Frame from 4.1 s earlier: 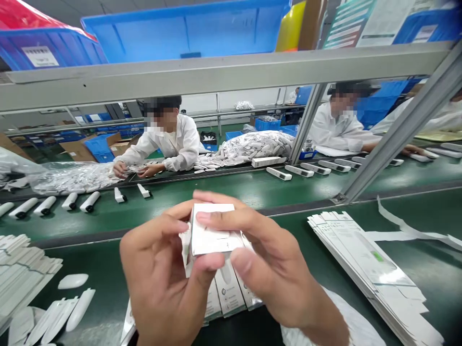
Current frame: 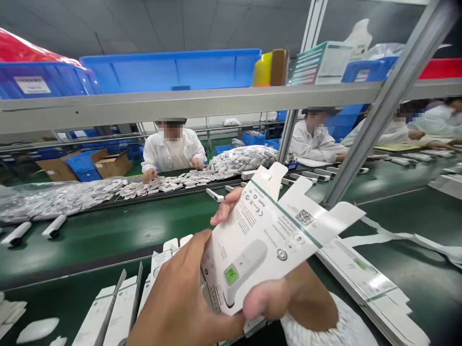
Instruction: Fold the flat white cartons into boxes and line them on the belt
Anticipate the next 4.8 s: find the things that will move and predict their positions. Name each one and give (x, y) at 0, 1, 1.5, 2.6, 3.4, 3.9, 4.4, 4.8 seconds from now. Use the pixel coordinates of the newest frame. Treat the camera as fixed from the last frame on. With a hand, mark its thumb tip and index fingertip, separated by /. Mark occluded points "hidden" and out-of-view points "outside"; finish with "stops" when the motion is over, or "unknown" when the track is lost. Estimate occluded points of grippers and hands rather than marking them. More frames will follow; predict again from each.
white thermometer carton: (263, 240) (252, 236) (252, 248) (250, 253) (222, 224) (216, 230) (216, 232) (215, 238)
left hand: (228, 299)/(221, 242) (220, 259)/(213, 221) (236, 272)/(213, 219) (244, 273)/(217, 225) (219, 246)/(194, 214) (204, 242)/(190, 219) (202, 245)/(191, 218) (206, 249)/(199, 222)
right hand: outside/(232, 201) (246, 298)/(242, 177) (228, 295)/(233, 201) unknown

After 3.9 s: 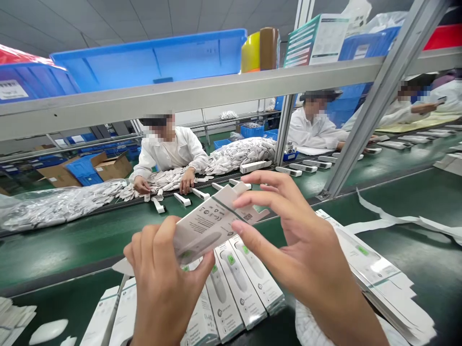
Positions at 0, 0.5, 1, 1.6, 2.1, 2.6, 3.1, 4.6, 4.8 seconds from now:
white thermometer carton: (206, 229) (204, 231) (205, 237) (227, 232) (229, 221) (190, 267) (225, 261) (197, 217) (193, 216)
left hand: (198, 240)/(180, 219) (196, 243)/(181, 218) (199, 248)/(188, 221) (227, 253)/(227, 250) (203, 237)/(217, 224) (176, 296)/(199, 224) (245, 280)/(234, 255) (196, 241)/(197, 216) (193, 242)/(195, 216)
right hand: (238, 222)/(235, 214) (238, 232)/(237, 235) (239, 257)/(251, 252) (201, 241)/(207, 241) (211, 232)/(216, 205) (181, 313)/(184, 225) (234, 242)/(218, 219) (209, 231)/(203, 196) (204, 231)/(202, 197)

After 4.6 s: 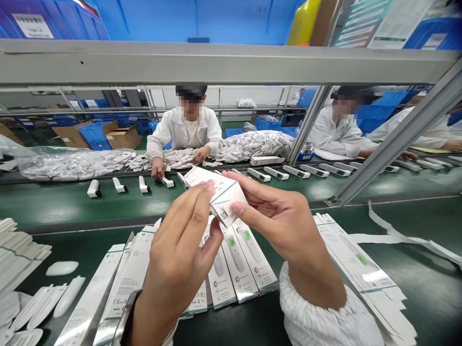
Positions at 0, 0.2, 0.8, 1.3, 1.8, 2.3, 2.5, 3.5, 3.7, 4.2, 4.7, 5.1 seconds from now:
white thermometer carton: (134, 272) (134, 272) (134, 272) (134, 272) (134, 272) (134, 272) (134, 272) (134, 272) (134, 272) (140, 277) (148, 283) (157, 271)
white thermometer carton: (214, 192) (211, 190) (214, 190) (206, 189) (237, 217) (246, 235) (236, 244) (219, 245) stops
left hand: (210, 215)/(217, 190) (207, 216)/(215, 190) (210, 213)/(217, 191) (207, 210)/(215, 186) (167, 275)/(154, 238) (187, 280)/(187, 248) (194, 274)/(189, 246) (175, 279)/(174, 258) (128, 315)/(132, 284) (153, 318)/(150, 283) (152, 305)/(147, 276) (152, 295)/(150, 264)
right hand: (228, 206)/(226, 172) (222, 206)/(224, 173) (227, 201)/(225, 173) (232, 196)/(220, 170) (239, 255)/(256, 232) (248, 280)/(271, 265) (236, 296)/(259, 276) (209, 316)/(208, 275) (205, 317)/(198, 287) (224, 298)/(216, 282) (274, 221)/(270, 218) (264, 228)/(254, 219)

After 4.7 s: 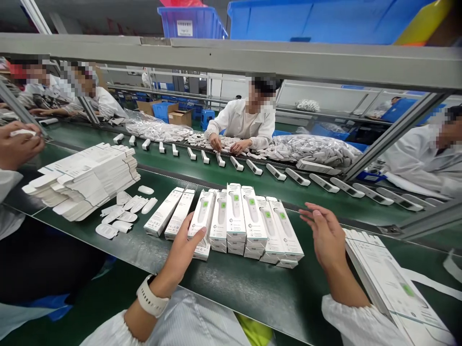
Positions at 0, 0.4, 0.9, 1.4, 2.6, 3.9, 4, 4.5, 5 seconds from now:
white thermometer carton: (180, 213) (180, 213) (186, 209) (190, 193) (232, 203) stops
white thermometer carton: (164, 211) (164, 211) (164, 211) hidden (167, 208) (202, 209) (202, 209) (197, 209) (199, 207)
white thermometer carton: hidden hidden hidden hidden hidden hidden hidden (294, 216) (305, 236)
left hand: (205, 224)/(199, 211) (204, 221)/(202, 205) (186, 228)/(177, 212) (187, 217)/(181, 198) (169, 220)/(156, 209) (201, 198)/(207, 193) (201, 198)/(208, 194) (192, 197)/(206, 197) (192, 197)/(207, 196)
right hand: (314, 209)/(309, 209) (301, 214)/(291, 208) (301, 215)/(291, 211) (297, 215)/(291, 214) (295, 216)/(288, 216) (303, 215)/(289, 204) (293, 214)/(280, 204) (273, 220)/(266, 205) (302, 232)/(309, 225)

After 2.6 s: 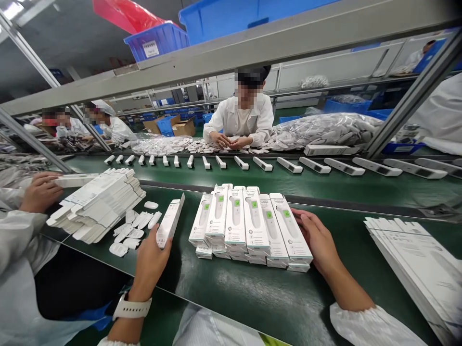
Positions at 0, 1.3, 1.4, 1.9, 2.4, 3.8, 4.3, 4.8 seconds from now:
white thermometer carton: (170, 221) (201, 217) (201, 217) (196, 218) (197, 216) hidden (194, 217) (204, 211)
white thermometer carton: hidden hidden hidden (291, 214) (317, 232) (409, 248) (443, 271) outside
left hand: (169, 233)/(159, 224) (196, 207)/(204, 200) (195, 207)/(205, 201) (187, 207)/(205, 205) (188, 207)/(204, 203) unknown
right hand: (299, 212)/(293, 212) (304, 211)/(291, 199) (290, 212)/(279, 201) (266, 223)/(261, 205) (312, 229)/(321, 220) (367, 228)/(385, 221) (436, 255)/outside outside

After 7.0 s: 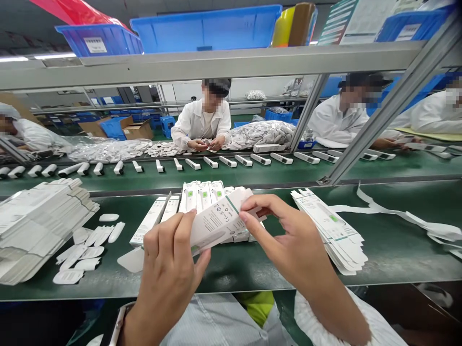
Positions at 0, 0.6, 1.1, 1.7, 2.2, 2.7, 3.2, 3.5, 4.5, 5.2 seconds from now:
white thermometer carton: (209, 226) (203, 255) (197, 294) (228, 273) (225, 283) (225, 312) (203, 280) (196, 273) (204, 265) (241, 203)
left hand: (197, 238)/(194, 211) (188, 270)/(189, 242) (208, 336)/(204, 292) (228, 307)/(218, 259) (219, 291)/(206, 262) (225, 345)/(228, 307) (207, 299)/(186, 247) (192, 281)/(199, 262) (215, 240)/(203, 213) (177, 226)/(166, 214)
right hand: (245, 211)/(243, 212) (229, 266)/(232, 256) outside/(208, 242) (240, 266)/(237, 246) (233, 279)/(236, 251) (229, 301)/(220, 283) (211, 292)/(204, 260) (212, 271)/(211, 262) (232, 319)/(231, 250) (277, 213)/(275, 211)

